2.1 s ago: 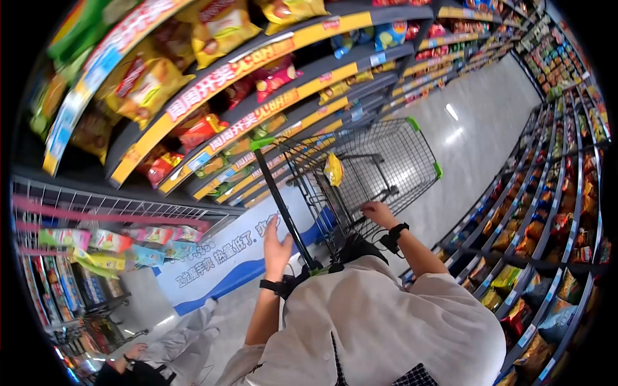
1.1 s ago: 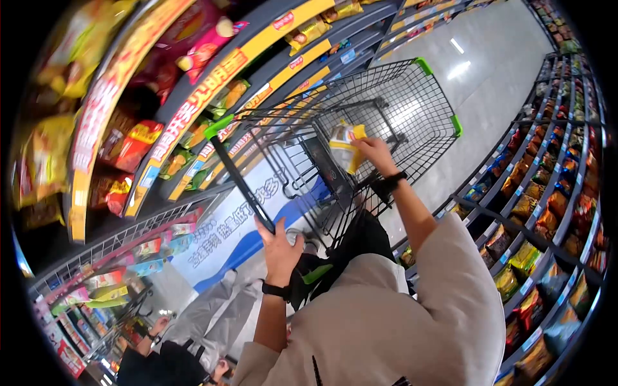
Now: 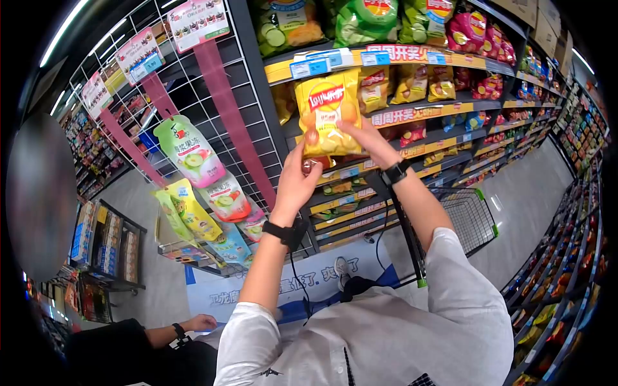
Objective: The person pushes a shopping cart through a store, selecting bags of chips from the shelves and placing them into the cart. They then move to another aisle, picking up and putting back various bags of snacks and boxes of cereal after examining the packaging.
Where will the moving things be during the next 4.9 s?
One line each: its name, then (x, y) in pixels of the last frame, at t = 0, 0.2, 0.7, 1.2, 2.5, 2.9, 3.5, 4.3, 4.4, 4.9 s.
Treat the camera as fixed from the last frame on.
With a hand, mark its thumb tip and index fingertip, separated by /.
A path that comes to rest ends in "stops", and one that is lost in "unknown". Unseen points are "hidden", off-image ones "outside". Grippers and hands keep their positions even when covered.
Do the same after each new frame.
yellow potato chip bag: (329, 113) (316, 103) (317, 108) (327, 108) hidden hidden hidden hidden hidden hidden
left hand: (319, 161)/(303, 138) (317, 146)/(303, 118) (298, 157)/(300, 141) (252, 223)/(265, 225) outside/(190, 384) (160, 382)/(161, 383) (104, 349)/(106, 349) (94, 348)/(97, 349) (93, 345)/(96, 347) (85, 336)/(87, 337)
right hand: (340, 122)/(336, 115) (322, 106)/(320, 98) (320, 109)/(324, 103) (329, 110)/(339, 95) (173, 295)/(177, 295) (113, 313)/(116, 315) (84, 286)/(90, 288) (84, 299)/(88, 301) (88, 307)/(91, 307) (90, 312)/(92, 312)

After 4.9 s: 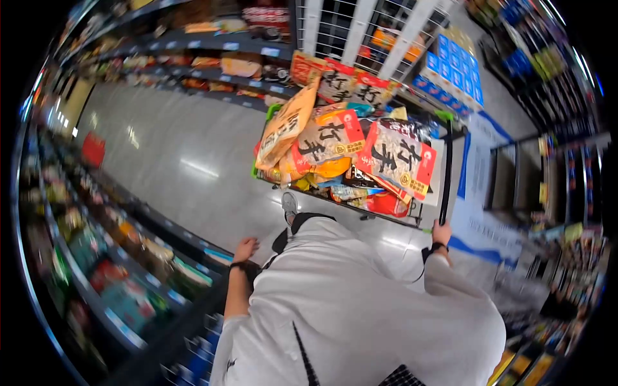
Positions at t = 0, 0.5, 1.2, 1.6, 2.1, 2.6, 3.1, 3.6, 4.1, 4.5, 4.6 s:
loaded shopping cart with green corners: (350, 164) (352, 163) (339, 171) stops
red and white sunflower seed bag: (397, 159) (397, 159) (381, 179) (362, 176) (384, 126) (333, 141) (355, 103) (405, 93) (411, 81) stops
left hand: (254, 237)/(257, 238) (202, 220)/(206, 219) (179, 170)/(183, 173) (197, 145)/(202, 148) (309, 103)/(328, 77) (328, 133)/(332, 132) (338, 106)/(341, 102) (390, 81)/(391, 82) (393, 87)/(394, 78) (387, 90)/(391, 79) (386, 90)/(389, 81)
right hand: (436, 217)/(441, 219) (428, 236)/(437, 236) (398, 220)/(393, 224) (376, 207)/(379, 213) (411, 135)/(408, 142) (345, 159)/(341, 154) (367, 124)/(373, 128) (436, 105)/(430, 107) (442, 95)/(436, 97) (436, 93)/(431, 96) (434, 94)/(430, 98)

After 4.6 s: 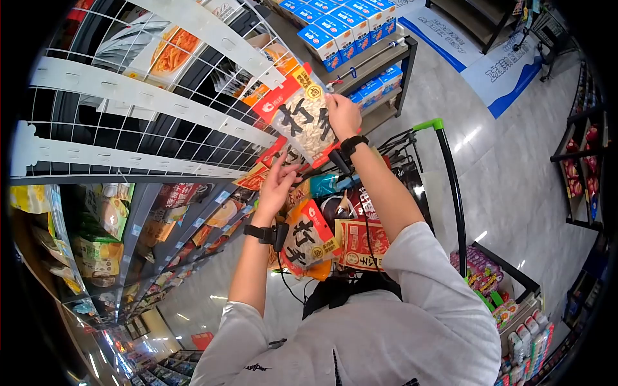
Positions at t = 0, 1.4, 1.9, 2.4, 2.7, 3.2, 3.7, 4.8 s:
tan and red sunflower seed bag: (365, 245) (327, 303) (245, 246) (252, 217) (246, 210) (242, 195) (245, 172) (237, 175)
red and white sunflower seed bag: (307, 235) (307, 235) (307, 235) (307, 235) (307, 235) (307, 235) (307, 235) (272, 262)
left hand: (292, 170)/(286, 150) (319, 303)/(324, 271) (231, 260)/(237, 246) (199, 180)/(204, 173) (201, 171)/(207, 172) (199, 174)/(210, 174) (202, 173)/(210, 171) (261, 256)/(255, 238)
right hand: (329, 92)/(331, 97) (312, 324)/(314, 322) (239, 260)/(247, 239) (251, 221)/(259, 201) (246, 213)/(253, 191) (237, 196)/(246, 178) (250, 167)/(254, 153) (266, 291)/(270, 289)

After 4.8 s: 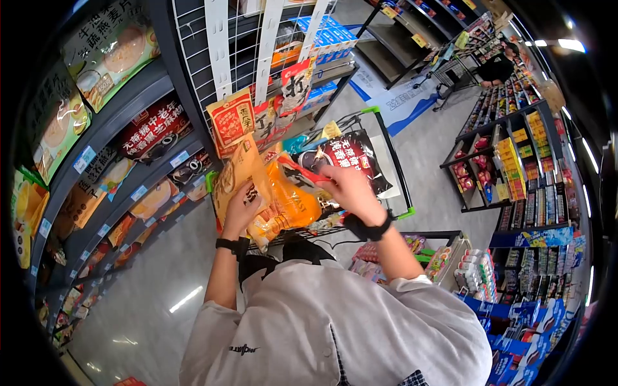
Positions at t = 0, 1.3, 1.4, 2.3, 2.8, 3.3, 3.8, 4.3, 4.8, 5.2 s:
red and white sunflower seed bag: (302, 173) (303, 144) (296, 131) (277, 120) (272, 101) stops
tan oatmeal bag: (239, 181) (241, 189) (241, 189) (241, 189) (241, 189) (241, 189) (242, 193) (219, 210) (142, 267) (90, 233)
left hand: (258, 194)/(250, 177) (264, 62)/(257, 57) (262, 64)/(252, 59) (269, 63)/(267, 72) (265, 89)/(261, 86) (236, 254)/(236, 245) (224, 272)/(224, 266) (191, 277)/(191, 269) (135, 286)/(130, 272) (75, 246)/(75, 242)
right hand: (322, 181)/(326, 178) (335, 136)/(331, 137) (329, 122)/(326, 124) (305, 103)/(304, 108) (310, 113)/(311, 109) (301, 214)/(305, 205) (255, 192)/(258, 189) (221, 221)/(231, 221) (123, 256)/(130, 250) (82, 188)/(85, 190)

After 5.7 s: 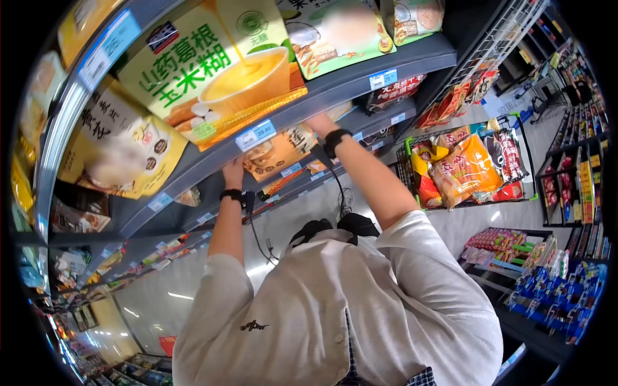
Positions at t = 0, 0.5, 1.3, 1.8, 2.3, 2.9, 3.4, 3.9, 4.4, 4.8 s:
loaded shopping cart with green corners: (468, 164) (468, 164) (467, 167) (466, 169) (460, 186) (441, 218) stops
black and red sesame paste bag: (504, 156) (504, 156) (504, 156) (504, 156) (504, 156) (504, 156) (465, 210) (465, 204) (481, 200) (504, 193)
left hand: (241, 150)/(236, 144) (235, 148)/(229, 139) (393, 208)/(392, 203) (423, 218)/(424, 209) (409, 242)/(404, 239) (354, 251)/(352, 251) (397, 252)/(397, 249) (401, 272)/(400, 271) (392, 260)/(392, 258) (374, 227)/(374, 220)
right hand: (295, 111)/(295, 102) (332, 157)/(330, 150) (471, 205)/(477, 195) (475, 226)/(476, 213) (478, 232)/(482, 224) (459, 271)/(458, 267) (477, 241)/(473, 240) (482, 235)/(480, 240) (500, 227)/(495, 234) (519, 225)/(519, 233)

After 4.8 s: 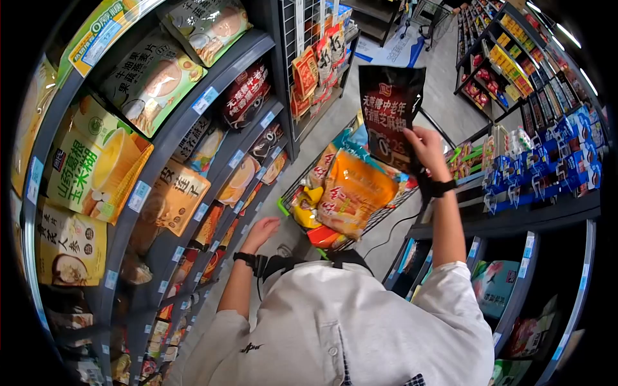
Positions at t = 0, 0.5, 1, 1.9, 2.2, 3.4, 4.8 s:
black and red sesame paste bag: (390, 116) (310, 174) (279, 128) (247, 102) (250, 97) stops
white and blue oatmeal bag: hidden (399, 141) (399, 141) (399, 141) (399, 141) (399, 141) (331, 154)
left hand: (279, 220)/(280, 215) (301, 201)/(299, 186) (257, 135)/(256, 120) (245, 114)/(241, 114) (246, 109)/(242, 110) (283, 163)/(280, 162) (314, 182)/(314, 166)
right hand: (407, 129)/(416, 137) (356, 157)/(367, 158) (293, 103)/(277, 108) (254, 77)/(272, 71) (256, 77)/(270, 70) (400, 162)/(401, 159) (355, 166)/(361, 162)

